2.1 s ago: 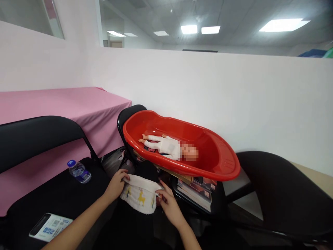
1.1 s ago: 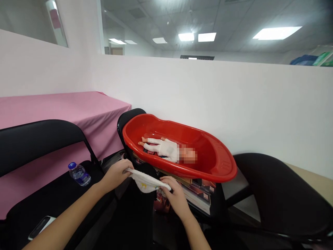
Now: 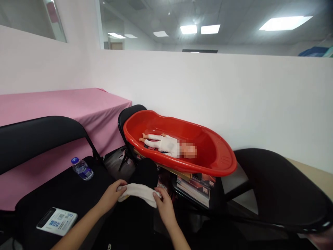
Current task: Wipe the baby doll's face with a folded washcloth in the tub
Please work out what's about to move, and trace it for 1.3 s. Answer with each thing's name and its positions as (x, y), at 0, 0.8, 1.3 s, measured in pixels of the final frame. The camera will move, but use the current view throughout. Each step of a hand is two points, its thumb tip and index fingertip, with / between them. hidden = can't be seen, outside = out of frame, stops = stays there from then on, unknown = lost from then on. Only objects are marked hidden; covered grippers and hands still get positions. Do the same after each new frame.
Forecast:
left hand: (126, 186)/(127, 185) (140, 187)/(142, 175) (135, 198)/(134, 179)
right hand: (154, 191)/(154, 188) (139, 198)/(142, 180) (147, 198)/(152, 182)

